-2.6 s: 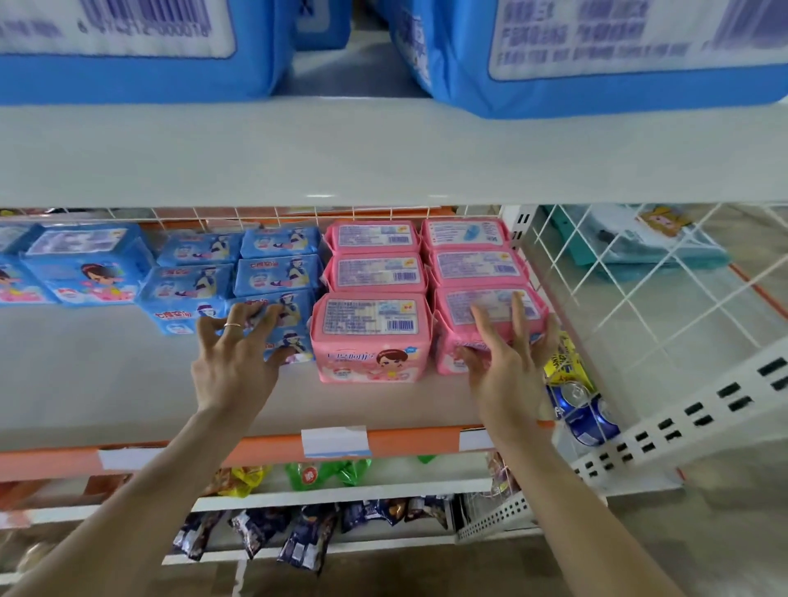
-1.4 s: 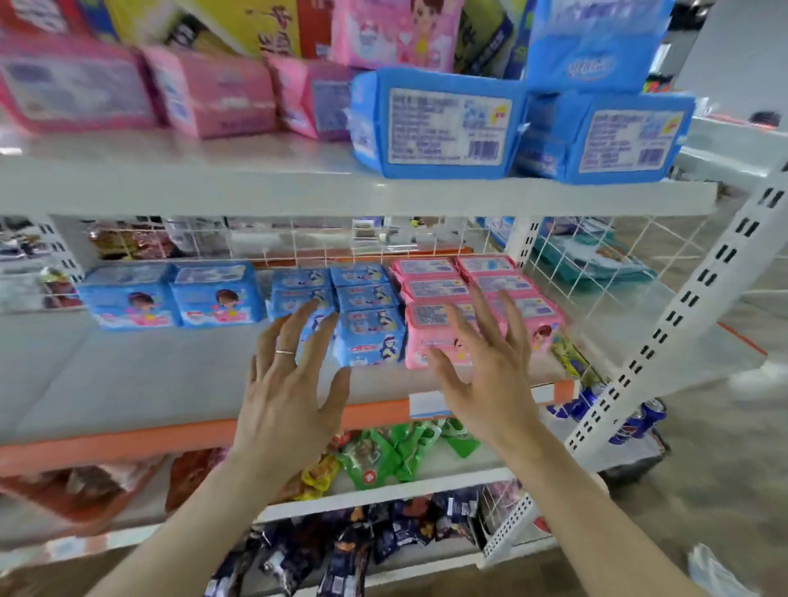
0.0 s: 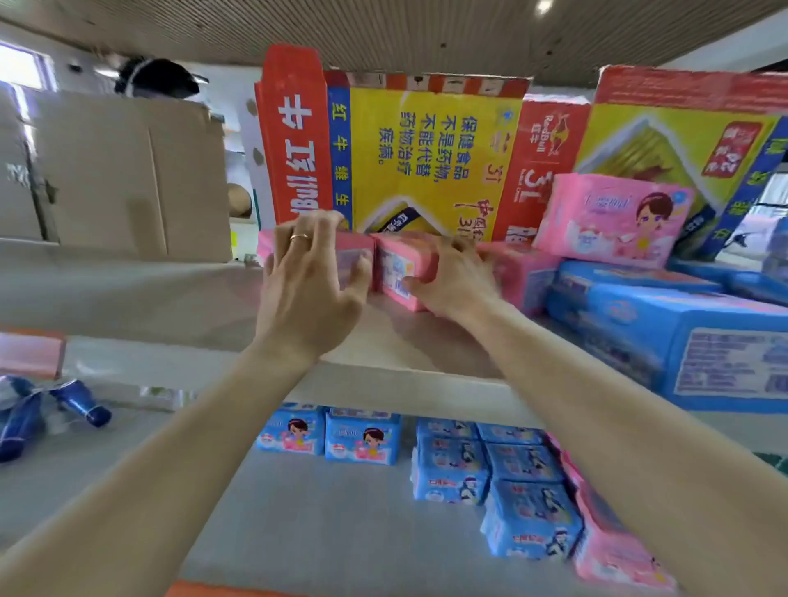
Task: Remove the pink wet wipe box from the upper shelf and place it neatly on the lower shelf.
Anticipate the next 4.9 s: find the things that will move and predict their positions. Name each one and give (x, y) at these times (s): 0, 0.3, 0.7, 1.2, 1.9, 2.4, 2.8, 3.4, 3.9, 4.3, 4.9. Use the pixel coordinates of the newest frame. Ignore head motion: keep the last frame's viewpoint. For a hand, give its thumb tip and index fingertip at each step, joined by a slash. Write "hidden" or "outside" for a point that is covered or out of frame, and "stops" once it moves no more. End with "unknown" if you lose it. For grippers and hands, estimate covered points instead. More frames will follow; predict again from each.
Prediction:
pink wet wipe pack: (410, 270) (412, 270) (456, 271) (483, 395) outside outside outside outside outside (780, 592) outside
left hand: (360, 254)/(339, 219) (359, 253)/(339, 224) (359, 244)/(352, 250) (390, 322)/(398, 340) (456, 594)/outside outside outside outside outside outside/(711, 570) outside/(708, 574)
right hand: (402, 277)/(432, 236) (414, 268)/(441, 232) (478, 246)/(499, 193) (587, 438)/(607, 313) outside outside outside outside outside outside outside

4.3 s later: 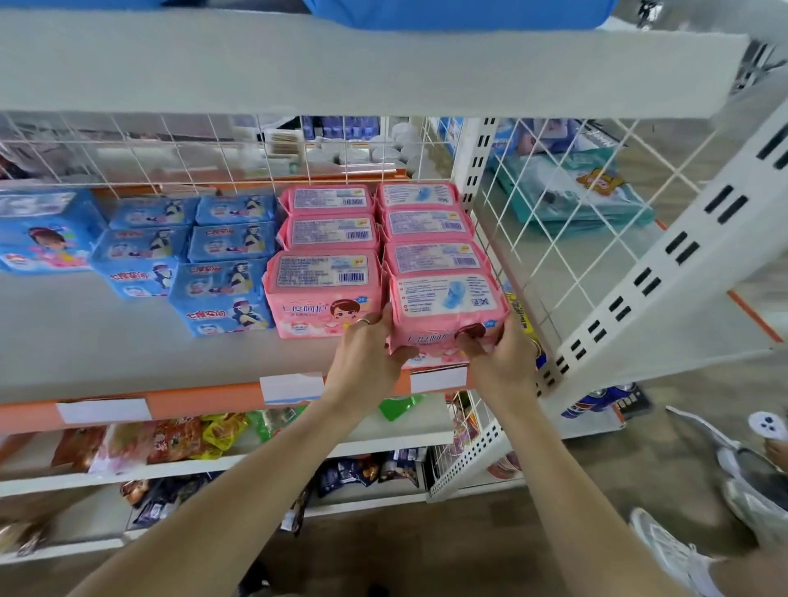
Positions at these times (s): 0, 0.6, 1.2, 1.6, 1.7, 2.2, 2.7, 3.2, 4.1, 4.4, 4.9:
left hand: (416, 352)/(396, 308) (410, 359)/(390, 312) (328, 392)/(296, 334) (108, 388)/(72, 287) outside unknown
right hand: (459, 338)/(481, 313) (457, 348)/(484, 314) (380, 361)/(416, 303) (170, 359)/(223, 268) (27, 358)/(105, 247) unknown

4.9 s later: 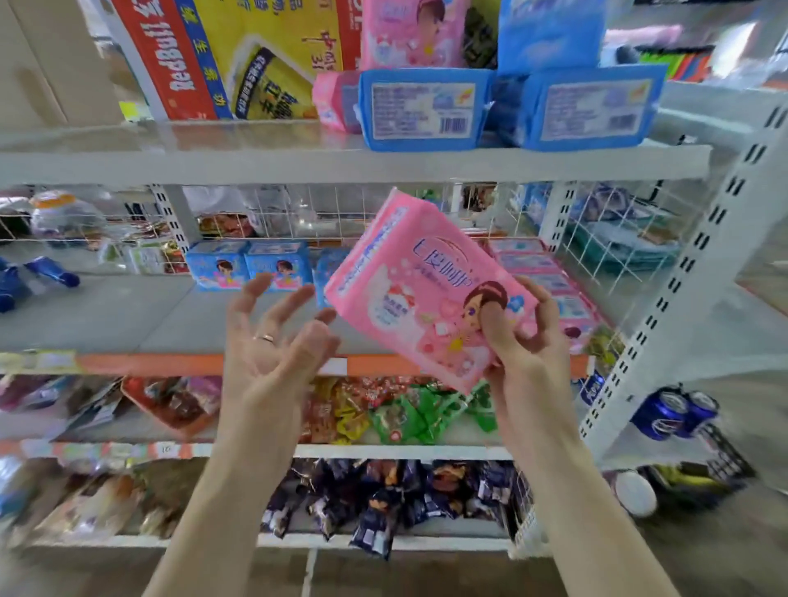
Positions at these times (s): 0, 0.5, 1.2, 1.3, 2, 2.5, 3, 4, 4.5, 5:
pink wet wipe pack: (431, 291) (439, 336) (439, 340) (435, 336) (457, 328) (459, 319) (467, 321) (465, 313) (469, 320) (469, 320)
left hand: (340, 336)/(294, 279) (396, 345)/(386, 311) (406, 343)/(404, 339) (406, 341)/(404, 337) (434, 336)/(423, 326) (441, 336)/(425, 314) (447, 348)/(435, 322) (461, 333)/(448, 304) (461, 355)/(459, 303) (457, 352)/(462, 304)
right hand: (477, 311)/(497, 281) (490, 321)/(513, 285) (486, 331)/(470, 343) (478, 328)/(462, 328) (483, 341)/(486, 337) (476, 334)/(485, 333) (486, 333)/(496, 324) (474, 334)/(484, 305) (478, 356)/(507, 297) (467, 343)/(536, 300)

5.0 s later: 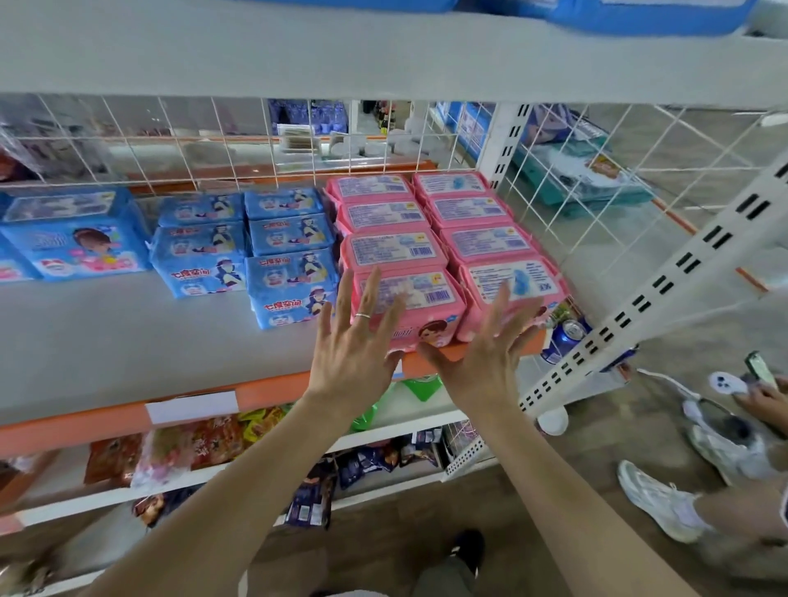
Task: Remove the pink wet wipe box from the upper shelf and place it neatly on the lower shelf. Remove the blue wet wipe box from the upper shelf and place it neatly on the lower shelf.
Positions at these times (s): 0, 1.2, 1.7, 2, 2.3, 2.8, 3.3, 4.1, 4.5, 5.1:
left hand: (396, 355)/(399, 289) (420, 329)/(418, 270) (430, 339)/(406, 274) (399, 339)/(365, 281) (332, 375)/(293, 323) (362, 416)/(278, 346) (633, 93)/outside unknown
right hand: (411, 345)/(501, 279) (421, 324)/(506, 267) (445, 329)/(532, 271) (440, 329)/(499, 267) (379, 357)/(404, 289) (402, 373)/(398, 274) (701, 92)/outside outside outside outside

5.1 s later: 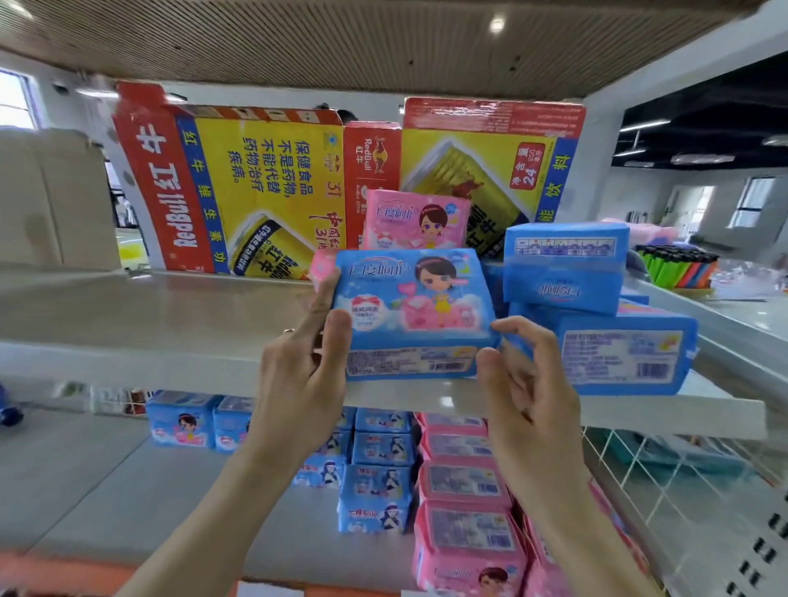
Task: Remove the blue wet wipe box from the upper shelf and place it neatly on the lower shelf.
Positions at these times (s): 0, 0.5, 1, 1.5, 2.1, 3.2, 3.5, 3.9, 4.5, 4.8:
blue wet wipe pack: (414, 311) (414, 378) (445, 533) outside outside (100, 569) (118, 529) (111, 503) (81, 484) (86, 481)
left hand: (340, 312)/(341, 263) (379, 384)/(348, 342) (451, 587)/(374, 507) outside outside outside/(10, 567) (38, 546)/(41, 517) (27, 511)/(29, 478) (2, 482)/(20, 458) (7, 479)/(37, 453)
right hand: (481, 354)/(485, 332) (501, 444)/(540, 373) outside/(573, 542) outside outside (93, 589)/(145, 538) (119, 536)/(170, 490) (109, 510)/(136, 481) (62, 484)/(80, 458) (52, 479)/(83, 458)

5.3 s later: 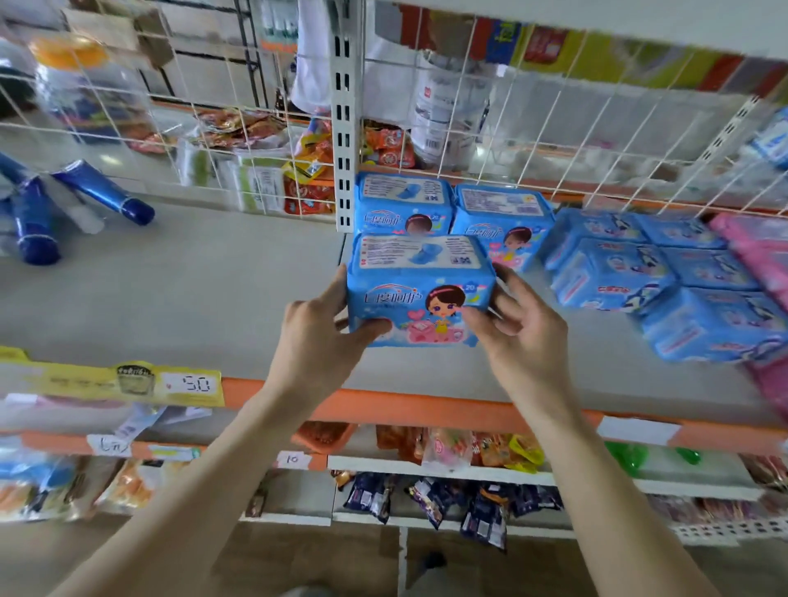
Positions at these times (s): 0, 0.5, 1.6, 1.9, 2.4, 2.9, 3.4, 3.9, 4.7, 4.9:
blue wet wipe pack: (421, 289) (406, 270) (404, 247) stops
left hand: (384, 323)/(368, 265) (374, 297)/(366, 248) (386, 274)/(367, 230) (380, 273)/(367, 234) (400, 274)/(368, 229) (401, 273)/(358, 223) (392, 268)/(352, 222) (406, 266)/(376, 211) (398, 322)/(379, 247) (429, 344)/(403, 261)
right hand: (464, 311)/(485, 264) (441, 291)/(455, 257) (445, 268)/(448, 239) (446, 270)/(451, 233) (441, 267)/(526, 223) (436, 278)/(488, 240) (429, 269)/(450, 231) (429, 276)/(460, 226) (429, 324)/(467, 258) (474, 346)/(509, 270)

